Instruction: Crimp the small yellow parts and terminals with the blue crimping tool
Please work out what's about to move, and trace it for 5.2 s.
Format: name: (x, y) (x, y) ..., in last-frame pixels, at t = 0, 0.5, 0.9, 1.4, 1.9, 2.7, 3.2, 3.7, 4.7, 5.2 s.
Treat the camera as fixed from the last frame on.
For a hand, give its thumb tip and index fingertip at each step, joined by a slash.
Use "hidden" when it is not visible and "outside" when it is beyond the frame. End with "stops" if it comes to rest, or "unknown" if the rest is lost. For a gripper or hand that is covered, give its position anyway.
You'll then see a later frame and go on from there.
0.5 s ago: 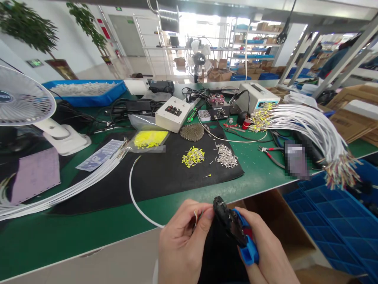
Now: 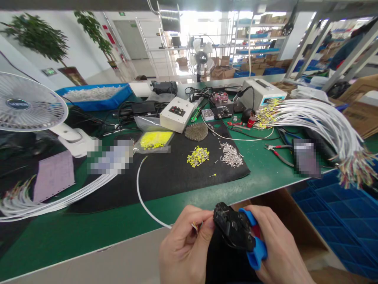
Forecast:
blue-handled crimping tool: (242, 234) (239, 235) (236, 237) (234, 237) (234, 238) (224, 226) (226, 215) (238, 226) (250, 232) (264, 230)
single white cable: (146, 211) (148, 211) (145, 211) (141, 215) (140, 215) (149, 207) (155, 202) (144, 207) (135, 215) (151, 201)
small yellow ferrule terminal: hidden hidden hidden hidden hidden hidden (214, 189) (225, 194) (212, 195) (221, 174)
left hand: (212, 221)/(217, 219) (209, 226)/(212, 224) (206, 225)/(209, 222) stops
right hand: (254, 235)/(243, 212) (257, 240)/(245, 210) (252, 239)/(240, 214) (245, 246)/(234, 219) (239, 246)/(231, 225) (224, 243)/(221, 228) (218, 228)/(223, 231) (222, 254)/(225, 259) (246, 266)/(224, 228) (269, 259)/(242, 227)

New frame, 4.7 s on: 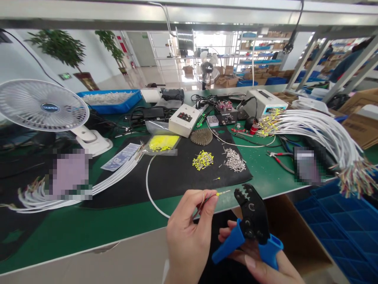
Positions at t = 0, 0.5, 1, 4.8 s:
blue-handled crimping tool: (253, 229) (265, 228) (268, 227) hidden
single white cable: (155, 206) (164, 198) (164, 192) (177, 193)
small yellow ferrule terminal: (220, 193) (226, 176) (223, 168) (222, 169)
left hand: (213, 200)/(215, 199) (220, 179)/(223, 177) (213, 178)/(213, 172) (253, 221)/(251, 227)
right hand: (249, 257)/(228, 226) (270, 254)/(245, 226) (275, 256)/(247, 226) unknown

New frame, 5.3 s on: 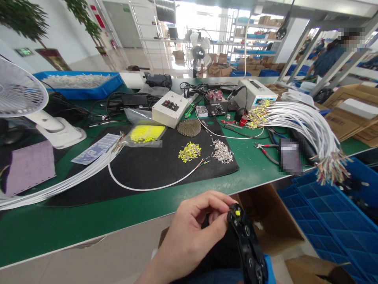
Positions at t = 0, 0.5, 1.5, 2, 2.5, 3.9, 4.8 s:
blue-handled crimping tool: hidden hidden (250, 206) (244, 178) (236, 167) (227, 196) (210, 189)
single white cable: (149, 189) (149, 189) (145, 185) (152, 181) (155, 165) (119, 184) (112, 181)
small yellow ferrule terminal: (206, 163) (206, 163) (206, 163) (213, 171) (218, 178) (197, 159) hidden
small yellow ferrule terminal: (237, 213) (237, 195) (236, 177) (238, 149) (230, 137) (216, 167) hidden
left hand: (232, 215)/(230, 221) (223, 204)/(224, 201) (200, 166)/(199, 164) (203, 180)/(200, 178) (209, 193)/(206, 188) (198, 175)/(201, 171) (185, 173)/(186, 171)

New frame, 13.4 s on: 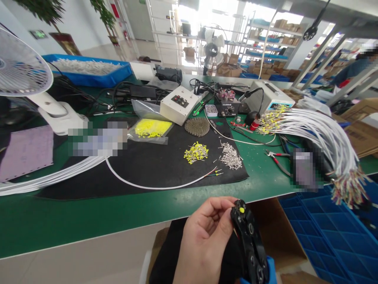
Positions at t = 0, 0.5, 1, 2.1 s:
blue-handled crimping tool: hidden hidden (242, 234) (254, 211)
single white cable: (155, 189) (155, 189) (155, 189) (147, 184)
small yellow ferrule terminal: (242, 210) (233, 212) hidden (243, 173)
left hand: (237, 209)/(235, 212) (231, 211)/(231, 211) (211, 206)/(213, 200) (210, 173)/(209, 169)

